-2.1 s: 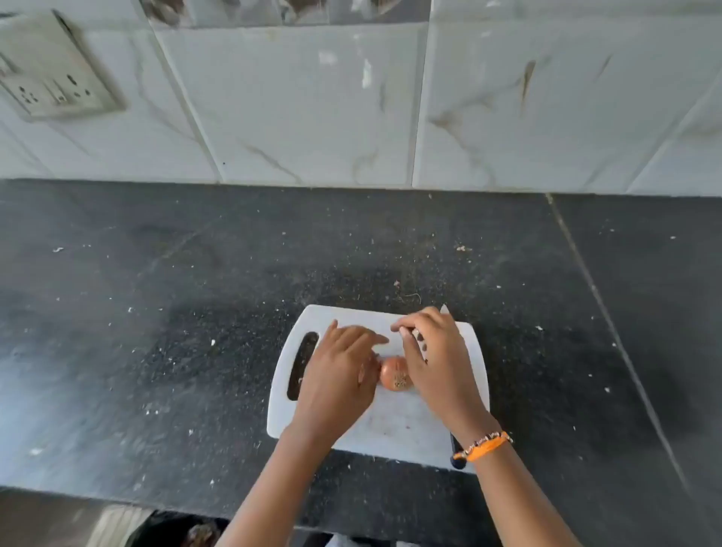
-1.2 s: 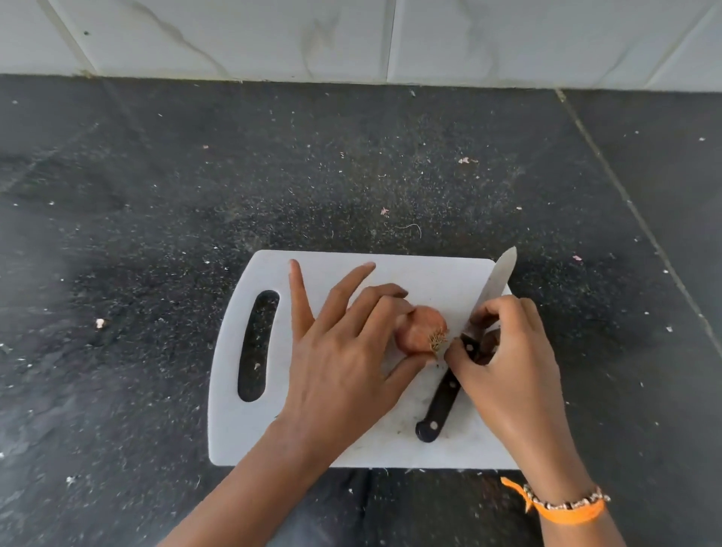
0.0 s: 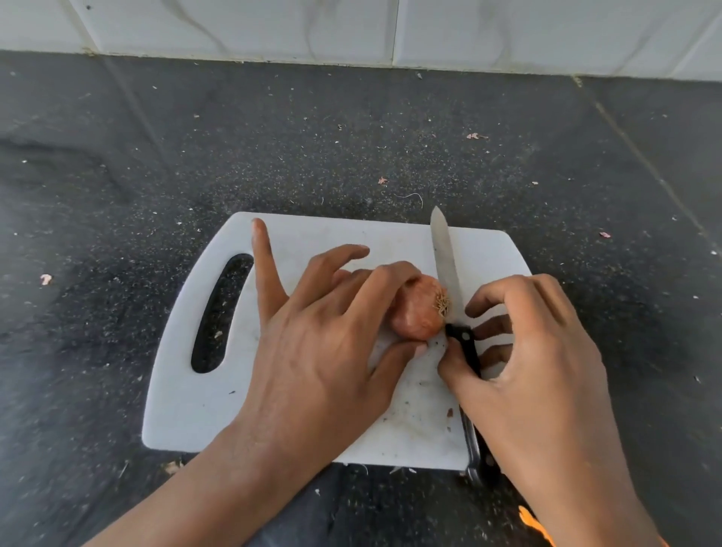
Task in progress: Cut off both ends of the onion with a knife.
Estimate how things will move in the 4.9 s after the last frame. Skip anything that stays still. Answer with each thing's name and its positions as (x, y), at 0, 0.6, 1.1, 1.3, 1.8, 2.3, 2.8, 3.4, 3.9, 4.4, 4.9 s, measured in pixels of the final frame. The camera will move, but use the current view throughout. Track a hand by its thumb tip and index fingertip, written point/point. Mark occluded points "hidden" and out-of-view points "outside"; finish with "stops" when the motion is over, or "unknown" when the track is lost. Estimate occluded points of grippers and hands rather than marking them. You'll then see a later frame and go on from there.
small red onion: (416, 307) (420, 313) (429, 332) (435, 325) (433, 327) (432, 326) (432, 327) (436, 333) (432, 329) stops
black-handled kitchen knife: (460, 338) (473, 335) (485, 319) (493, 309) (493, 324) (495, 366) (491, 373) (491, 387) (479, 355) (518, 336) (476, 288)
left hand: (421, 339)/(408, 277) (435, 348)/(412, 288) (388, 328)/(452, 308) (436, 333)/(449, 324) (442, 333)/(452, 300) (442, 333)/(446, 300) (451, 330)/(466, 302) (453, 324)/(466, 276) (455, 320)/(457, 258) (439, 335)/(440, 292) (435, 337)/(451, 295)
right hand: (437, 345)/(467, 314) (454, 333)/(483, 317) (474, 320)/(485, 293) (467, 326)/(495, 271) (472, 333)/(461, 322) (501, 379)/(466, 391) (493, 392)/(484, 368) (489, 397)/(488, 369) (480, 370)/(473, 361) (508, 354)/(511, 341) (461, 329)/(472, 300)

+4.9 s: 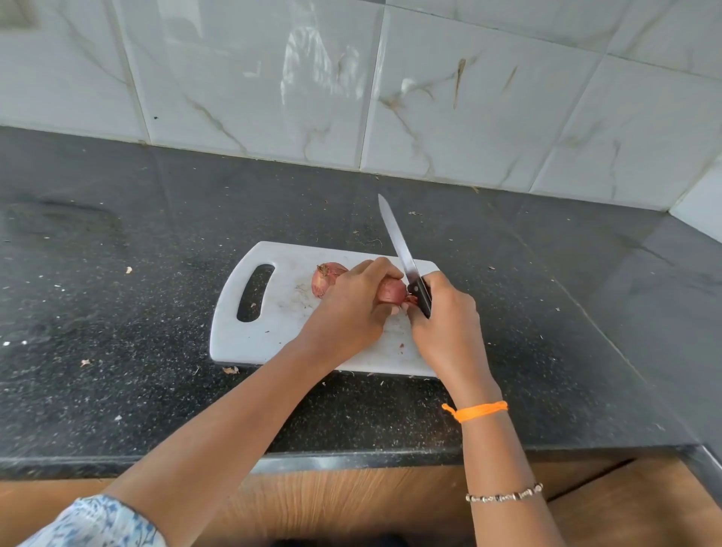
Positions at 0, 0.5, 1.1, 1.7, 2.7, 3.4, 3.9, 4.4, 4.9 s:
small red onion: (390, 291) (391, 294) (394, 298) (390, 294) (391, 295) (389, 296) (391, 296) (382, 245) (373, 239)
black-handled kitchen knife: (414, 279) (417, 270) (438, 268) (444, 284) (418, 321) (416, 337) (438, 307) (426, 314) (389, 276)
left hand: (392, 303)/(400, 276) (386, 302)/(395, 274) (394, 276)/(396, 259) (402, 300)/(394, 279) (395, 296)/(399, 286) (388, 289)/(391, 270) (392, 310)/(389, 279) (383, 243)/(390, 234) (361, 225)/(378, 250)
right hand: (407, 297)/(412, 282) (421, 283)/(418, 282) (421, 278)/(417, 286) (437, 280)/(426, 294) (416, 321)/(418, 315) (413, 331)/(414, 333) (433, 304)/(432, 313) (423, 312)/(416, 318) (384, 280)/(363, 276)

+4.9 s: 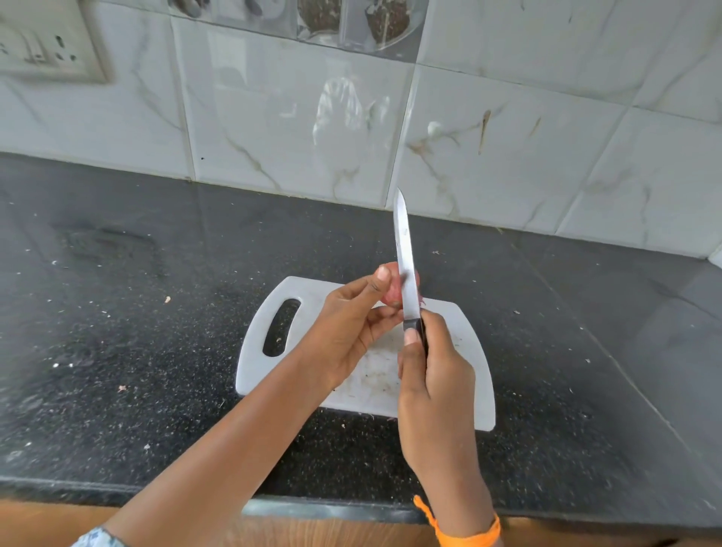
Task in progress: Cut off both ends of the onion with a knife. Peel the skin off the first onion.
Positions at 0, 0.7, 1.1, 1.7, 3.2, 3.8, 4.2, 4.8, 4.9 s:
small red onion: (398, 284) (401, 281) (411, 291) (415, 290) (408, 273) (407, 285) (409, 289) stops
black-handled kitchen knife: (413, 321) (419, 345) (469, 327) (456, 341) stops
left hand: (388, 270)/(402, 295) (392, 281)/(407, 277) (412, 300)/(418, 270) (406, 283)/(418, 276) (410, 283)/(410, 259) (407, 291)/(404, 266) (394, 279)/(401, 266) (397, 279)/(401, 280) (391, 272)/(395, 274)
right hand: (408, 325)/(387, 320) (410, 348)/(398, 327) (465, 326)/(442, 341) (452, 322)/(449, 305) (430, 288)/(423, 266) (402, 310)/(411, 269) (401, 314)/(410, 272) (398, 309)/(414, 276) (399, 308)/(416, 273)

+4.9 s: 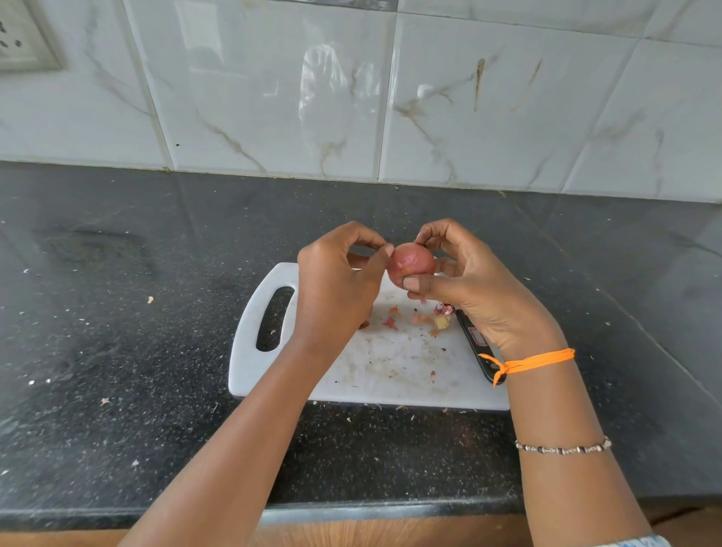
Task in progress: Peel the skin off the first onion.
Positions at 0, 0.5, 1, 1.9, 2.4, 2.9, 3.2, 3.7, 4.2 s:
small red onion: (411, 266) (416, 270) (416, 269) (415, 270) (415, 273) (416, 273) (420, 257) (412, 255) (402, 251)
left hand: (387, 248)/(392, 250) (399, 260)/(411, 256) (392, 253)/(399, 252) (384, 256)/(388, 256) (418, 266)/(423, 245) (400, 254)/(402, 256) (377, 250)/(383, 256) (422, 280)/(403, 237) (415, 275)/(395, 230)
right hand: (399, 287)/(415, 247) (400, 289)/(415, 252) (404, 287)/(417, 247) (409, 300)/(417, 251) (416, 293)/(411, 249) (418, 290)/(414, 250) (426, 281)/(416, 230) (428, 248)/(430, 242) (415, 252)/(423, 244)

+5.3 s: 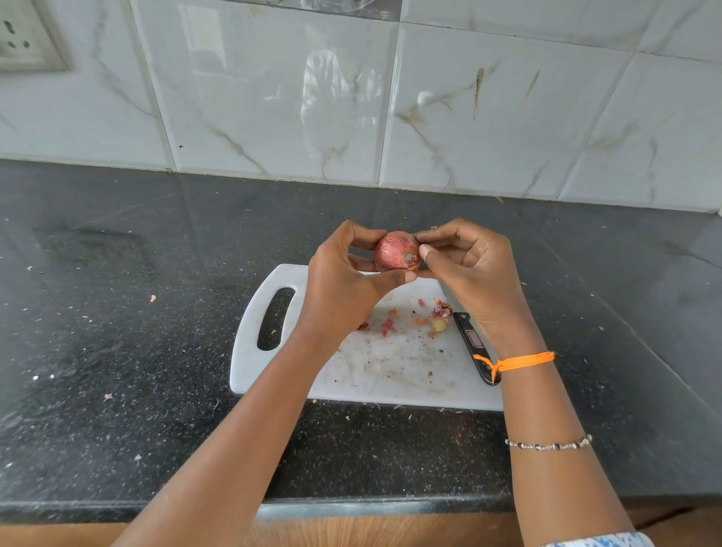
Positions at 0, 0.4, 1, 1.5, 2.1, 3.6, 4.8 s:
small red onion: (398, 254) (401, 257) (404, 258) (398, 253) (400, 256) (414, 263) (413, 277)
left hand: (417, 276)/(387, 243) (418, 282)/(390, 245) (421, 284)/(393, 245) (415, 276)/(389, 238) (420, 278)/(393, 239) (411, 268)/(408, 236) (384, 250)/(386, 253)
right hand: (421, 251)/(419, 245) (421, 251)/(425, 254) (424, 249)/(424, 247) (420, 248)/(419, 242) (423, 247)/(421, 246) (417, 251)/(407, 241) (418, 262)/(404, 253)

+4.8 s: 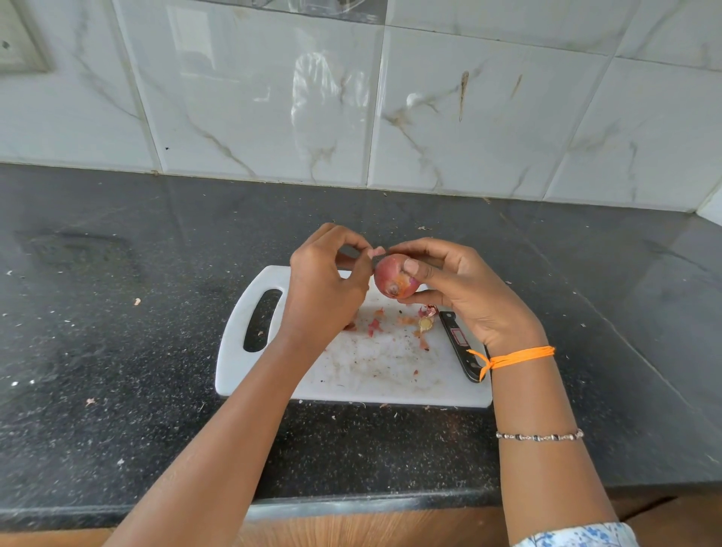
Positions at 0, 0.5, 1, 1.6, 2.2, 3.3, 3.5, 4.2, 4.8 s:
small red onion: (397, 276) (398, 260) (384, 252) (385, 254) (388, 254) (387, 252) (385, 255) (392, 255) (386, 260)
left hand: (368, 250)/(371, 253) (402, 268)/(385, 245) (397, 264)/(377, 235) (399, 267)/(377, 242) (397, 256)/(382, 236) (391, 252)/(383, 224) (393, 254)/(381, 228) (386, 255)/(391, 227) (382, 254)/(388, 230)
right hand: (401, 262)/(389, 253) (409, 243)/(412, 247) (400, 249)/(402, 241) (405, 251)/(404, 248) (421, 224)/(413, 233) (404, 242)/(403, 235) (402, 245)/(401, 239) (413, 260)/(412, 265) (397, 246)/(392, 239)

